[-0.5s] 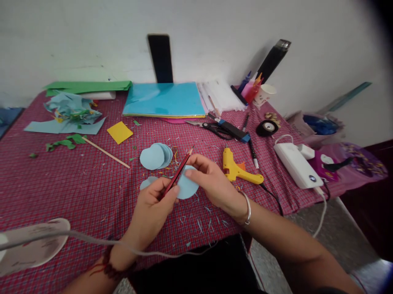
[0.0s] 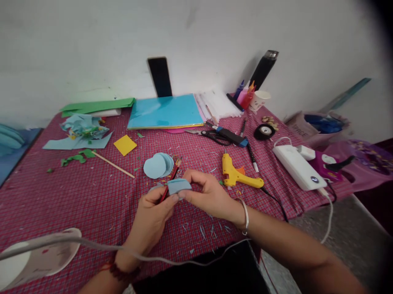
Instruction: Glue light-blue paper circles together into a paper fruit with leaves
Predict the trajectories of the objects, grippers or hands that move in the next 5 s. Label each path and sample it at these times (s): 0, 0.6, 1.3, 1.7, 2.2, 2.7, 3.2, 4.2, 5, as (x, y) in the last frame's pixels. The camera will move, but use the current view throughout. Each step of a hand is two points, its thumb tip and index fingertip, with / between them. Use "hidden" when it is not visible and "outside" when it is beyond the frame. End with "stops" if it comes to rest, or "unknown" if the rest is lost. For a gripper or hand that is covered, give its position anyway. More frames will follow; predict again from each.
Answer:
red pencil: (173, 176) (124, 155) (131, 176) (169, 167) (173, 196) (184, 206) (185, 205) hidden (180, 196)
yellow hot glue gun: (233, 173) (233, 173) (233, 173) (233, 173) (231, 173) (242, 167) (215, 178) (218, 183) (232, 199)
folded light-blue paper circle: (179, 186) (188, 183) (189, 182) (190, 181) (194, 189) stops
folded light-blue paper circle: (155, 189) (155, 189) (149, 194) (179, 188) (165, 217) hidden hidden hidden hidden
left hand: (179, 194)/(175, 198) (139, 172)/(145, 178) (145, 189)/(135, 202) (177, 186)/(170, 186) (167, 208)/(169, 210) (151, 225)/(166, 219) (153, 224)/(170, 216) unknown
right hand: (178, 193)/(186, 193) (193, 183)/(194, 180) (162, 196)/(161, 197) (184, 206)/(183, 202) (239, 183)/(232, 169) (246, 173)/(236, 177) (219, 191)/(208, 174) (224, 198)/(211, 179) (238, 214)/(222, 194)

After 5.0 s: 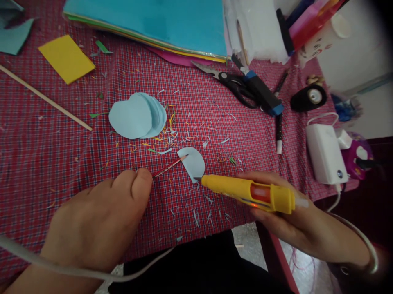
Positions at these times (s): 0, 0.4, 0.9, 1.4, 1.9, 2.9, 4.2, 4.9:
red pencil: (169, 167) (168, 168) (165, 169) (167, 167) (167, 169) (164, 169) (174, 183) (172, 185)
yellow hot glue gun: (253, 193) (259, 186) (255, 175) (252, 192) (238, 172) (254, 174) (255, 171) (240, 174)
left hand: (126, 190)/(136, 184) (126, 190)/(137, 185) (125, 192)/(135, 186) (126, 191)/(137, 185) (127, 191)/(139, 183) (122, 194)/(137, 184) (125, 208)/(149, 194) (127, 205)/(149, 194)
right hand: (254, 210)/(238, 183) (257, 205)/(245, 175) (252, 194)/(242, 165) (253, 210)/(238, 185) (238, 192)/(227, 165) (250, 195)/(243, 165) (254, 191)/(244, 162) (240, 192)/(229, 152)

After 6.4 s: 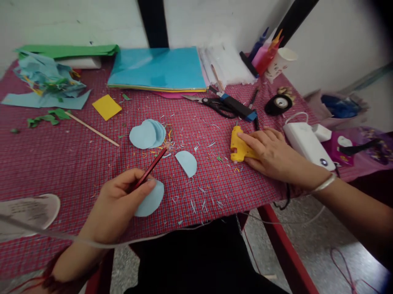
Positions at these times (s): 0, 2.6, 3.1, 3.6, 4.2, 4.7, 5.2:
red pencil: (150, 169) hidden hidden (166, 166) stops
folded light-blue paper circle: (149, 198) (189, 163) stops
right hand: (246, 156)/(239, 137) (187, 153)/(181, 157) (187, 153)/(181, 156) (187, 153)/(181, 157) (185, 155)/(180, 154) (191, 156)/(185, 156) (191, 158)/(185, 160)

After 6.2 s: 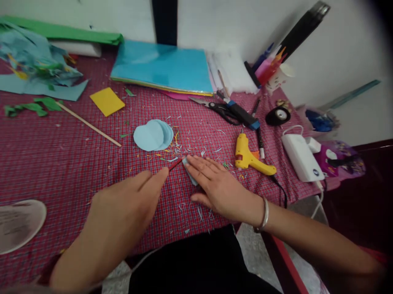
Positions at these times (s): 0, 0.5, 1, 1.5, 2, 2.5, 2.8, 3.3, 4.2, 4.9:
red pencil: (172, 167) (139, 136) (94, 128) (30, 128) (97, 105) (59, 94) (113, 112) (115, 114) (157, 136) (156, 124)
yellow hot glue gun: (247, 156) (247, 156) (247, 156) (247, 156) (247, 156) (247, 156) (247, 156) (247, 156) (242, 170) (232, 156)
light-blue paper circle: (149, 136) (149, 136) (149, 136) (137, 127) (140, 131) (133, 133) stops
light-blue paper circle: hidden hidden hidden hidden (163, 153) (165, 152) (171, 144) (154, 144) (150, 179) (169, 171)
folded light-blue paper circle: hidden hidden hidden hidden hidden (168, 144) (177, 139) (155, 143) (152, 175) (170, 170)
left hand: (151, 187)/(165, 172) (125, 158)/(130, 147) (116, 145)/(109, 170) (85, 133)/(98, 127) (138, 122)/(130, 128) (98, 109)/(106, 112) (148, 144)/(151, 132) (152, 141)/(141, 143) (165, 155)/(162, 144) (160, 152)/(162, 152)
right hand: (190, 195)/(184, 166) (187, 221)/(184, 172) (174, 147)/(174, 146) (155, 131)/(158, 137) unknown

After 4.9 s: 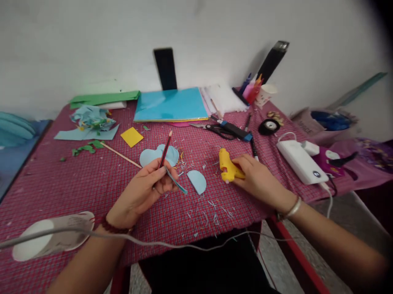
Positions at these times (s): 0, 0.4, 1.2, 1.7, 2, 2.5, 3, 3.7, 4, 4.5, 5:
red pencil: (166, 150) (183, 163) (140, 236) (149, 201) (142, 186) (135, 170) (184, 187) (188, 200) (189, 200) (188, 199) (191, 208)
yellow hot glue gun: (229, 167) (231, 166) (231, 166) (231, 166) (231, 166) (231, 166) (231, 166) (229, 167) (234, 166) (239, 171) (229, 178)
light-blue paper circle: (177, 183) (197, 195) (187, 239) (184, 226) (181, 229) (144, 183) (146, 186) stops
folded light-blue paper circle: (177, 182) (200, 198) (189, 239) (191, 212) (185, 216) (214, 179) (213, 178) (216, 197) stops
left hand: (169, 169)/(170, 169) (187, 189)/(191, 191) (145, 254)/(164, 235) (171, 226)/(177, 225) unknown
right hand: (231, 177)/(229, 167) (225, 228)/(215, 206) (210, 240)/(219, 251) (199, 233)/(201, 218) (195, 241)/(196, 217) (217, 189)/(225, 196) (219, 184)/(215, 183) (236, 179)/(235, 157) (237, 175)/(235, 164) (238, 186)/(229, 185) (227, 193)/(218, 186)

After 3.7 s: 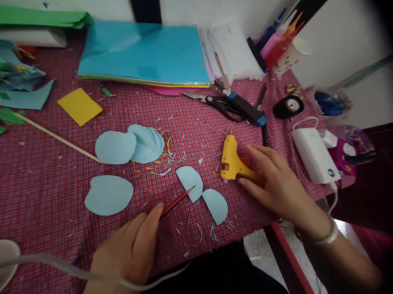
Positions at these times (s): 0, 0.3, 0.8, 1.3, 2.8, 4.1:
red pencil: (176, 202) (177, 203) (176, 204) (179, 214) (175, 203) (173, 204)
yellow hot glue gun: (234, 163) (239, 160) (257, 177) (239, 187) (238, 182) (245, 209)
left hand: (141, 233)/(161, 207) (139, 231)/(161, 208) (143, 235)/(156, 215) (132, 246)/(164, 218) (138, 232)/(159, 209) (143, 228)/(158, 210)
right hand: (242, 179)/(245, 149) (242, 172)/(241, 157) (253, 200)/(237, 193) (235, 210)/(221, 196) (239, 204)/(237, 197) (245, 236)/(246, 222)

